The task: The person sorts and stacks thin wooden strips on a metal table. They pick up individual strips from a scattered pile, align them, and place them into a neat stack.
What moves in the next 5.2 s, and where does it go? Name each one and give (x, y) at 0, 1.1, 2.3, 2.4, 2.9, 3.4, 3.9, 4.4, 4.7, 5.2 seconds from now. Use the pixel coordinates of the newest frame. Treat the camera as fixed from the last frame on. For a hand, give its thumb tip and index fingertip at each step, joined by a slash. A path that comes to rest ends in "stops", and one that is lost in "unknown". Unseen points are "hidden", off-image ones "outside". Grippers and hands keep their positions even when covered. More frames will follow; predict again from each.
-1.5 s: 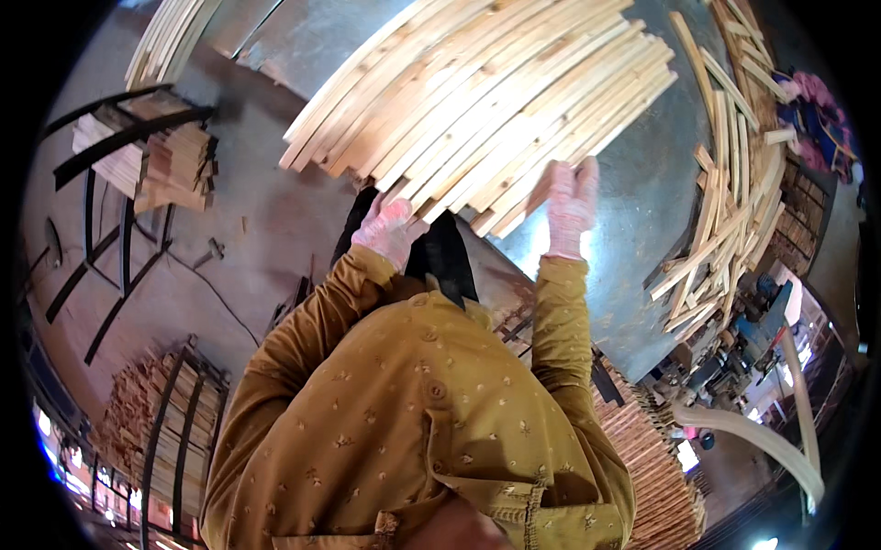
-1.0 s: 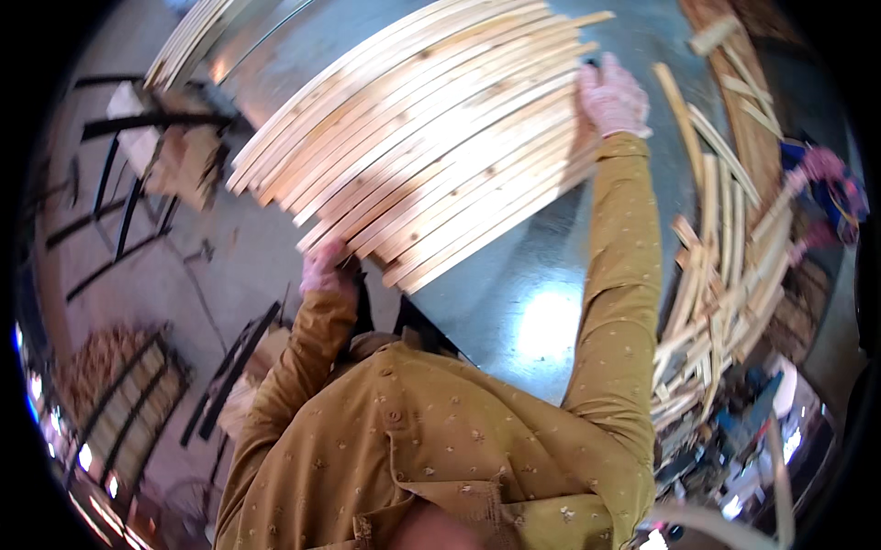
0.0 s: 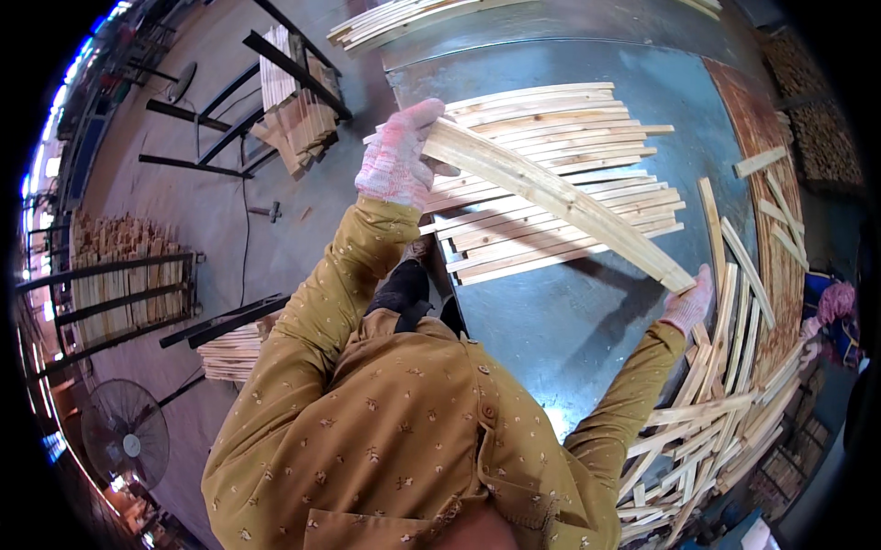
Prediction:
curved wooden strip: (571, 203) (575, 263) (582, 270) (590, 274) (645, 133) (659, 255) (661, 273) (662, 238) (633, 325) (586, 293)
curved wooden strip: hidden hidden hidden hidden hidden (573, 241) (623, 256) (561, 146) (484, 31) (459, 15)
left hand: (408, 116)/(434, 104) (515, 156)/(520, 135) (483, 272)/(503, 230) (480, 268)/(497, 224) (381, 219)/(390, 231) (427, 237)/(436, 270) (533, 290)/(508, 274) (532, 171)/(527, 155) (423, 55)/(416, 44) (549, 117)/(601, 72)
right hand: (707, 269)/(704, 264) (672, 367)/(665, 368) (579, 267)/(596, 271) (585, 269)/(601, 273) (634, 176)/(656, 172) (659, 233)/(658, 232) (636, 262)/(633, 258) (631, 230)/(634, 223) (618, 292)/(626, 296) (607, 322)/(629, 300)

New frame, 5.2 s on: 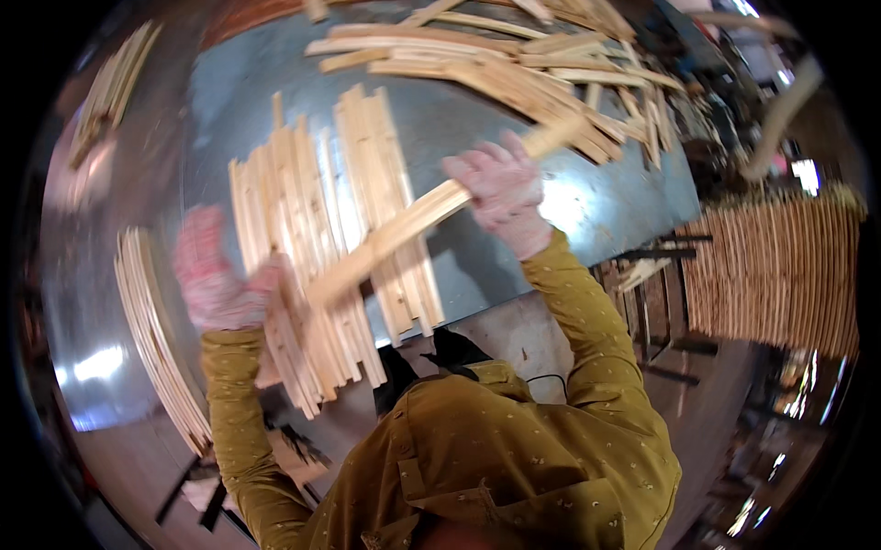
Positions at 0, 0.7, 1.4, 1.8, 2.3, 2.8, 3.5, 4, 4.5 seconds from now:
curved wooden strip: (440, 203) (623, 146) (660, 186) (676, 297) (650, 257) (643, 258) hidden hidden hidden
curved wooden strip: hidden (514, 117) (514, 117) (514, 117) (514, 117) (514, 117) (514, 117) (492, 102) (473, 134)
curved wooden strip: hidden (530, 106) (530, 106) (530, 106) (530, 106) (530, 106) (530, 106) (516, 98) (530, 130)
row of aligned wooden strips: (330, 241) (330, 241) (330, 241) hidden hidden hidden (309, 226) (300, 246) (300, 246)
left hand: (269, 255)/(218, 206) (638, 206)/(618, 200) (675, 142)/(668, 145) (564, 213)/(546, 203) (542, 213)/(530, 200) (578, 228)/(563, 213) (378, 219)/(335, 213) (494, 195)/(454, 183) (406, 197)/(362, 194)
right hand: (471, 186)/(450, 164) (592, 267)/(579, 254) (639, 275)/(653, 266) (656, 304)/(647, 308) (639, 265)/(633, 273) (634, 272)/(631, 273) (565, 152)/(571, 104) (567, 110)/(567, 79) (538, 178)/(534, 145)

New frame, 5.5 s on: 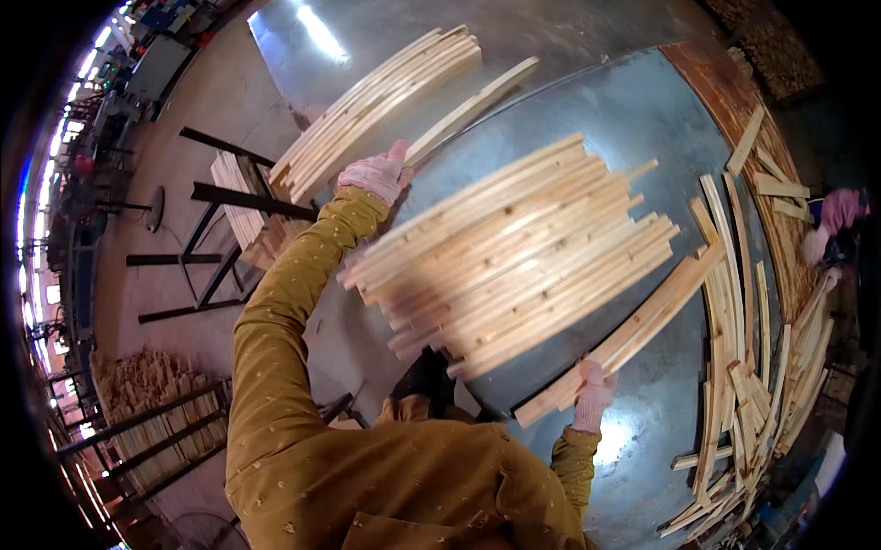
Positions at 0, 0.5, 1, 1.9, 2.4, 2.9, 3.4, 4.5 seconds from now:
curved wooden strip: (458, 118) (407, 120) stops
curved wooden strip: (622, 337) (618, 336) (612, 348) (573, 316) (573, 316) (573, 316) (573, 316) hidden
curved wooden strip: (644, 333) (650, 326) (643, 368) hidden hidden hidden hidden hidden
bunch of curved wooden strips: hidden hidden hidden (683, 363) (648, 365) (618, 346) (603, 324) (535, 290)
curved wooden strip: hidden hidden hidden (677, 267) (677, 267) (677, 267) (682, 304) (619, 335)
curved wooden strip: hidden hidden hidden (734, 371) (734, 371) (734, 371) (734, 371) (730, 324)
left hand: (409, 175)/(398, 143) (431, 189)/(435, 151) (565, 397)/(559, 375) (597, 415)/(598, 375) (648, 445)/(641, 413) (603, 424)/(592, 375) (580, 415)/(582, 373) (585, 412)/(598, 375)
right hand: (594, 365)/(607, 356) (599, 364)/(590, 352) (618, 393)/(606, 387) (678, 433)/(705, 417) (692, 375)/(680, 364) (672, 347)/(665, 351) (672, 380)/(703, 374) (711, 324)/(750, 303)

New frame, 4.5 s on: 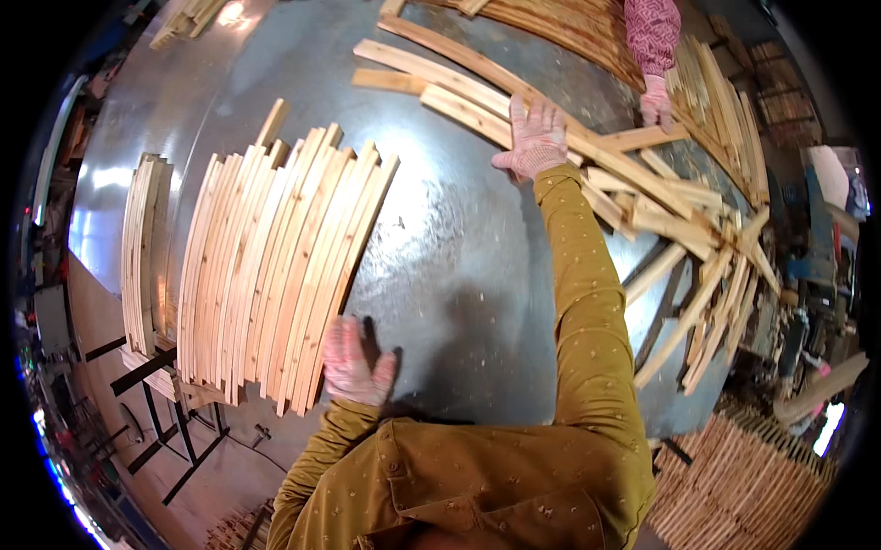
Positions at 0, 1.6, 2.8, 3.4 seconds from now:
curved wooden strip: (509, 137) (472, 282) (393, 322) (354, 335)
left hand: (391, 356)/(350, 322) (341, 345)/(302, 316) unknown
right hand: (499, 155)/(522, 96) (445, 227)/(433, 227) (384, 293)/(400, 281) (343, 293)/(382, 271)

